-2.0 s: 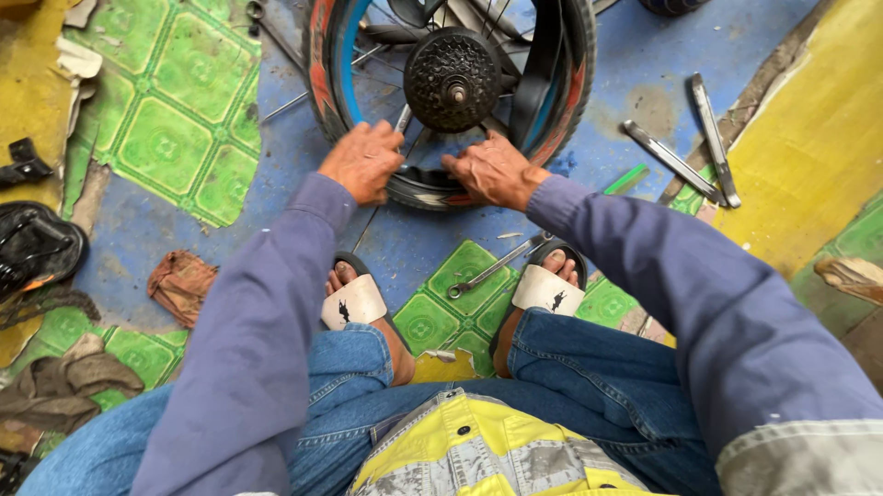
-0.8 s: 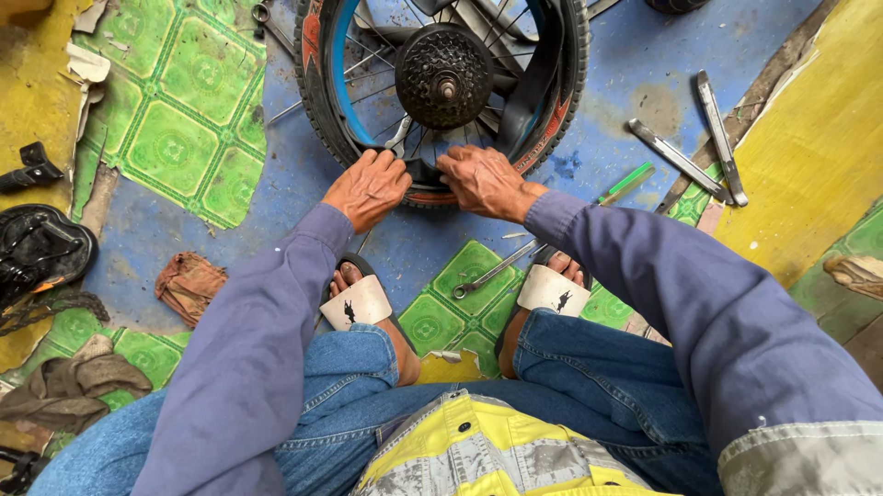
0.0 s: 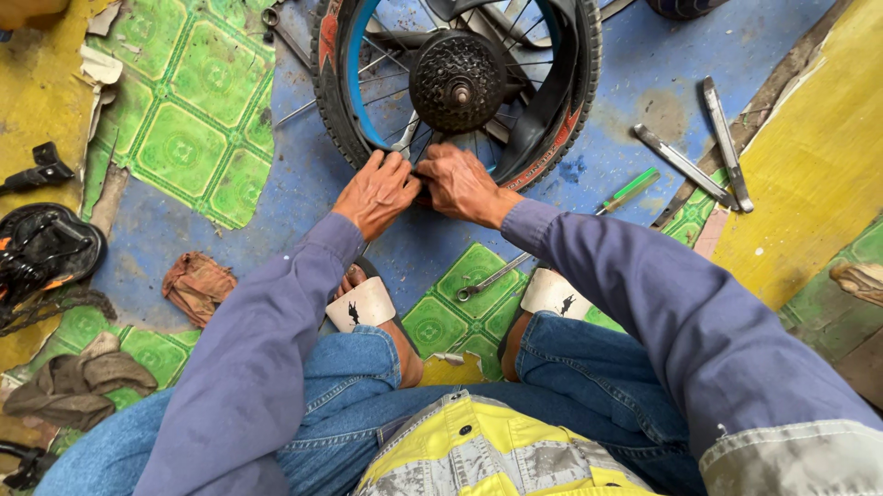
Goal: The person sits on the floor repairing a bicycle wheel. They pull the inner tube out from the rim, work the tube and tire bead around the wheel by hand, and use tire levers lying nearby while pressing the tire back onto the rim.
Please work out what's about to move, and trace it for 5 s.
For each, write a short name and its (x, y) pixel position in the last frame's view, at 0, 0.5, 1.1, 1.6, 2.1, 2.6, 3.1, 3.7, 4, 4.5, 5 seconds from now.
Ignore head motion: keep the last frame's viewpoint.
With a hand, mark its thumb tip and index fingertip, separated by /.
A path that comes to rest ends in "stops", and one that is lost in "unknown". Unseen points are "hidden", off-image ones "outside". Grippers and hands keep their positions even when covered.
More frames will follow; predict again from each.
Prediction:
bicycle wheel with blue rim and black-orange tire: (455, 72) (459, 74) (460, 75) (458, 77) (457, 69) (470, 39) (468, 49) stops
black rubber inner tube: (542, 105) (545, 107) (541, 109) (538, 101) outside stops
green-handled brush: hidden hidden hidden hidden hidden outside outside (548, 156) (607, 75) outside outside
left hand: (401, 191)/(405, 182) (410, 192)/(414, 181) (410, 191)/(416, 181) (406, 191)/(408, 184) (394, 197)/(409, 183) (397, 187)/(423, 152) (427, 198)/(429, 159) (437, 199)/(435, 168) stops
right hand: (435, 179)/(424, 174) (436, 188)/(435, 174) (428, 186)/(406, 160) (426, 189)/(432, 186) outside outside outside (540, 158)/(544, 158) (590, 95)/(602, 103) (590, 24)/(598, 19) outside

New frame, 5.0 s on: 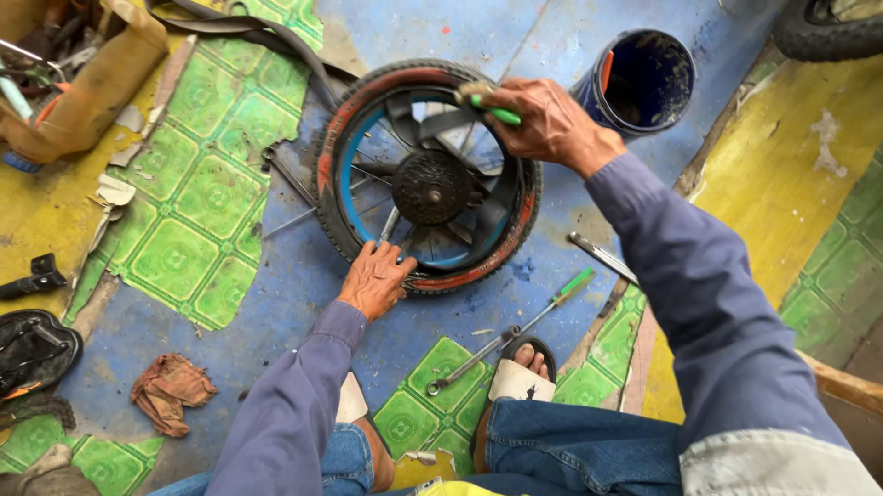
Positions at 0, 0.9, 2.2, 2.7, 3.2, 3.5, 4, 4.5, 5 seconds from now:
black rubber inner tube: (458, 123) (458, 123) (458, 123) (458, 123) (458, 123) (458, 123) (458, 123) (462, 186) (478, 180)
green-handled brush: (488, 106) (371, 139) (626, 88) hidden hidden hidden hidden hidden hidden
left hand: (402, 295)/(409, 266) (400, 292)/(410, 262) (395, 284)/(410, 268) (396, 289)/(404, 275) (397, 286)/(402, 272) (406, 295)/(401, 279) (407, 295)/(410, 279) (361, 280)/(372, 244) (400, 287)/(405, 266)
right hand: (490, 116)/(469, 99) (397, 151)/(378, 134) (458, 263)/(453, 254) (457, 276)/(446, 267) (442, 296)/(436, 272) (442, 296)/(444, 276) (452, 304)/(449, 271) (457, 298)/(443, 261) (452, 272)/(449, 266)

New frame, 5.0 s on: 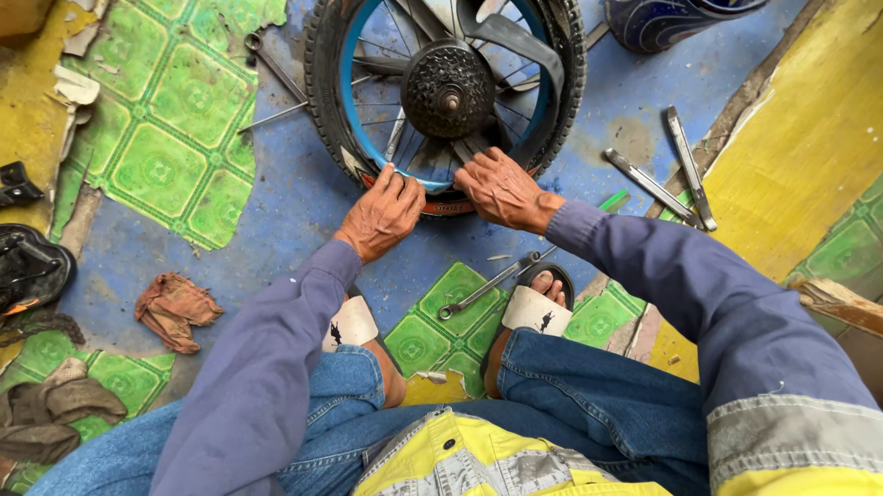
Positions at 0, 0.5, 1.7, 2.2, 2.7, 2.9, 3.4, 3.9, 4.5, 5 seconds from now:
black rubber inner tube: (538, 52) (537, 53) (535, 51) (533, 48) (525, 72) (529, 72) (531, 74) (524, 75) (523, 74) (520, 66)
left hand: (412, 207)/(417, 184) (407, 204)/(410, 189) (401, 215)/(410, 188) (404, 208)/(411, 194) (380, 210)/(388, 183) (380, 213)/(389, 171) (403, 203)/(410, 188) (396, 202)/(404, 175) (401, 197)/(409, 190) (405, 213)/(422, 185)
right hand: (469, 192)/(467, 185) (465, 182)/(466, 172) (441, 189)/(437, 181) (444, 198)/(430, 194) (478, 204)/(477, 186) (475, 185)/(475, 177) (470, 178)/(475, 170) (452, 199)/(456, 182) stops

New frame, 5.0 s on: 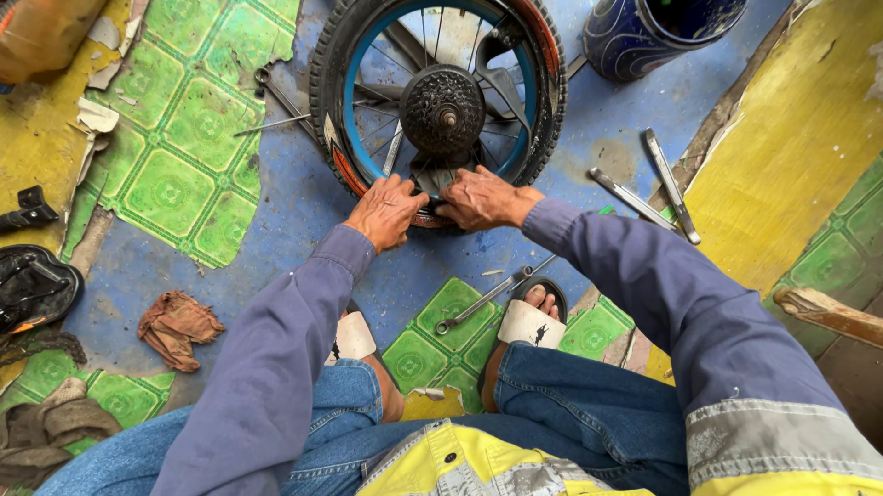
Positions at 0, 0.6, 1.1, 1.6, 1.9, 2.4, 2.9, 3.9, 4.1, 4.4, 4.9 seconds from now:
black rubber inner tube: (508, 94) (510, 96) (506, 93) (510, 108) (509, 110) (498, 112) (510, 122) (510, 118) (512, 118) (515, 118) (514, 128)
left hand: (402, 230)/(419, 204) (401, 219)/(407, 207) (407, 225)/(409, 213) (402, 223)/(423, 193) (410, 218)/(413, 199) (414, 237)/(424, 212) (376, 229)/(392, 197) (396, 214)/(405, 200) (397, 215)/(401, 208) (393, 217)/(404, 205) (385, 222)/(399, 201)
right hand: (445, 213)/(455, 203) (452, 207)/(439, 205) (452, 207)/(441, 201) (453, 199)/(460, 189) (448, 198)/(451, 187) (450, 210)/(450, 202) (456, 214)/(460, 203) (456, 209)/(447, 203) (449, 207)/(446, 199) (472, 228)/(470, 197) (482, 231)/(478, 205)

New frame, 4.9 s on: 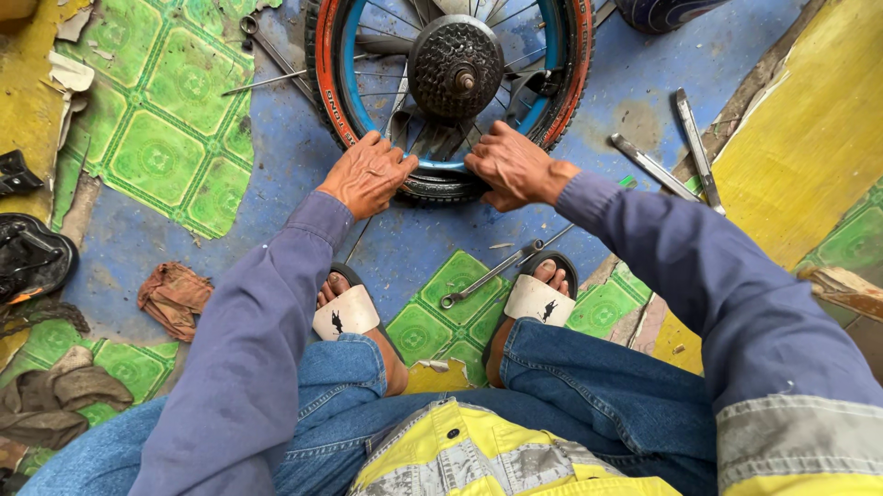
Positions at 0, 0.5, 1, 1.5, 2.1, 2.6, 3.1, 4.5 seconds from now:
black rubber inner tube: (530, 88) (535, 89) (536, 87) (536, 95) (538, 103) (527, 117) (526, 119) (503, 155)
left hand: (387, 192)/(403, 169) (431, 194)/(442, 173) (434, 196)/(438, 182) (454, 202)/(449, 184) (446, 202)/(443, 185) (442, 198)/(443, 189) (448, 208)/(443, 196) (464, 218)/(472, 193)
right hand: (491, 202)/(487, 174) (490, 202)/(485, 179) (505, 175)/(499, 145) (513, 193)/(512, 160) (510, 196)/(499, 169) (503, 186)/(505, 177) (511, 188)/(505, 171) (514, 198)/(515, 176)

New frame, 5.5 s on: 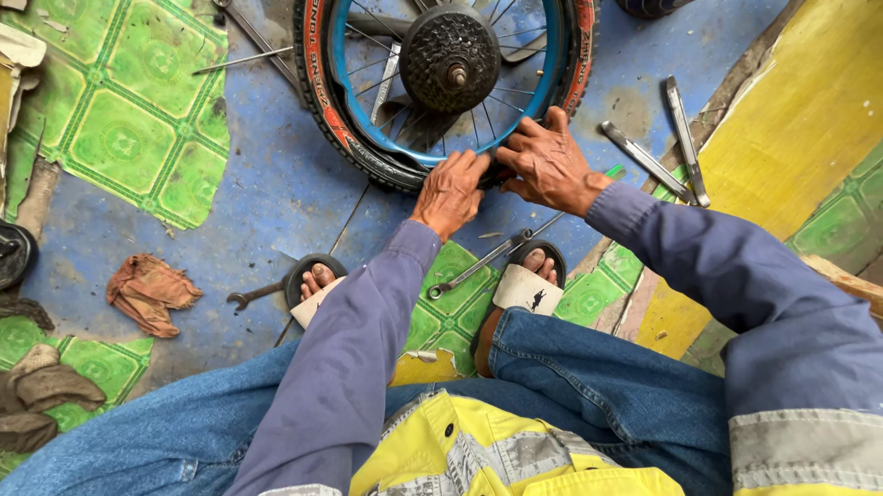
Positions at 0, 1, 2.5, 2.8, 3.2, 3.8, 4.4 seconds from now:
bicycle wheel with blue rim and black-orange tire: (446, 59) (441, 57) (443, 63) (442, 61) (449, 56) (419, 68) (442, 76)
left hand: (478, 193)/(485, 163) (481, 195)/(479, 164) (464, 202)/(465, 176) (464, 201)/(464, 180) (439, 196)/(437, 178) (455, 211)/(437, 193) (455, 225)/(418, 196)
right hand: (507, 189)/(511, 164) (530, 175)/(522, 134) (507, 193)/(496, 163) (506, 197)/(507, 170) (529, 170)/(519, 158) (489, 200)/(486, 171) (513, 195)/(511, 171)

